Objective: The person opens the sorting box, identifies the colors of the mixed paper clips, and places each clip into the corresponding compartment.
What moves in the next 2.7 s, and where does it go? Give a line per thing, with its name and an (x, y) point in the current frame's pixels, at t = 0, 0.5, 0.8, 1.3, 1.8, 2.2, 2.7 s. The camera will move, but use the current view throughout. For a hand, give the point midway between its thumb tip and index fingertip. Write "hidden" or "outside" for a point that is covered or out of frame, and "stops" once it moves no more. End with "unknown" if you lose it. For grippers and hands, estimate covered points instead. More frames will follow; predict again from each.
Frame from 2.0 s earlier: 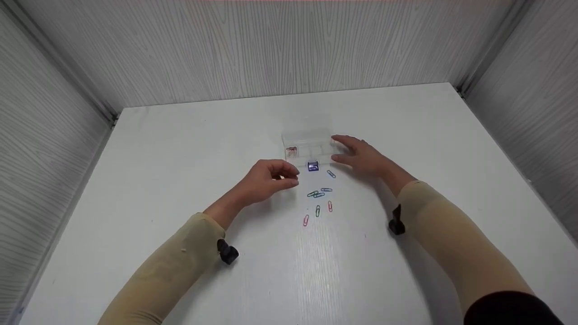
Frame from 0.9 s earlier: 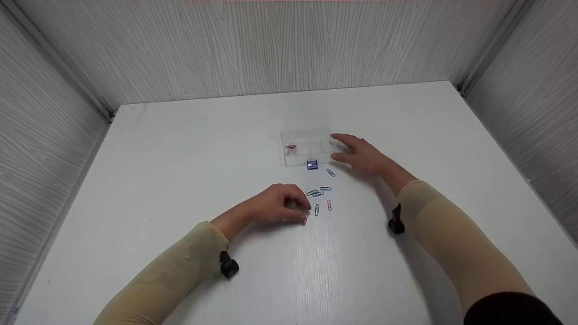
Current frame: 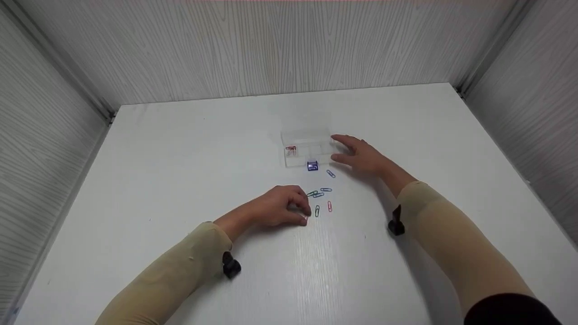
pink paper clip: (306, 219) (306, 218) (307, 219) (308, 219) (307, 220) (308, 210) (301, 165)
left hand: (304, 216) (303, 211) (304, 213) (304, 213) (301, 215) (303, 205) (298, 158)

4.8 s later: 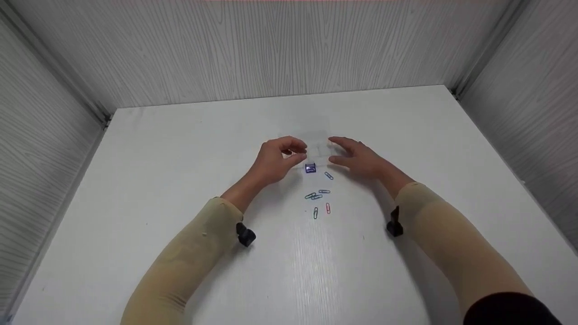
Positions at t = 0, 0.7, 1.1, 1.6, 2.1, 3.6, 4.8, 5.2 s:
pink paper clip: (328, 209) (328, 209) (328, 209) (328, 209) (328, 209) (330, 212) (331, 193) (319, 162)
left hand: (303, 147) (321, 183) (325, 195) (327, 199) (326, 199) (325, 207) (325, 189) (315, 158)

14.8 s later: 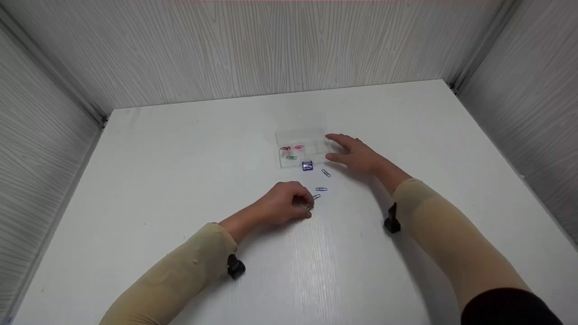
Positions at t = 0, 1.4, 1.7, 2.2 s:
green paper clip: (309, 210) (299, 163) (295, 152) (293, 158)
left hand: (310, 205) (296, 160) (293, 147) (291, 142)

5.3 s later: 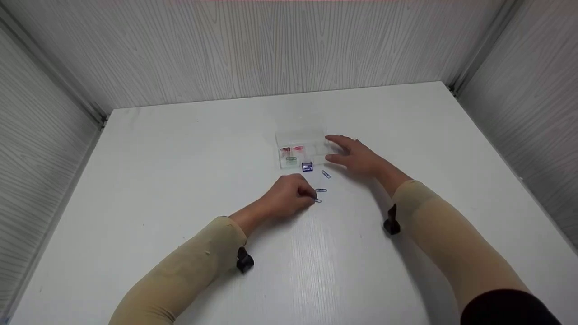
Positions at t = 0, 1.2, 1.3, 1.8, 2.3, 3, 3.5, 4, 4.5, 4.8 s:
blue paper clip: (316, 200) (314, 171) (314, 163) (313, 148) (315, 156) stops
left hand: (312, 195) (309, 165) (309, 158) (307, 143) (306, 143) (316, 174) (315, 184) stops

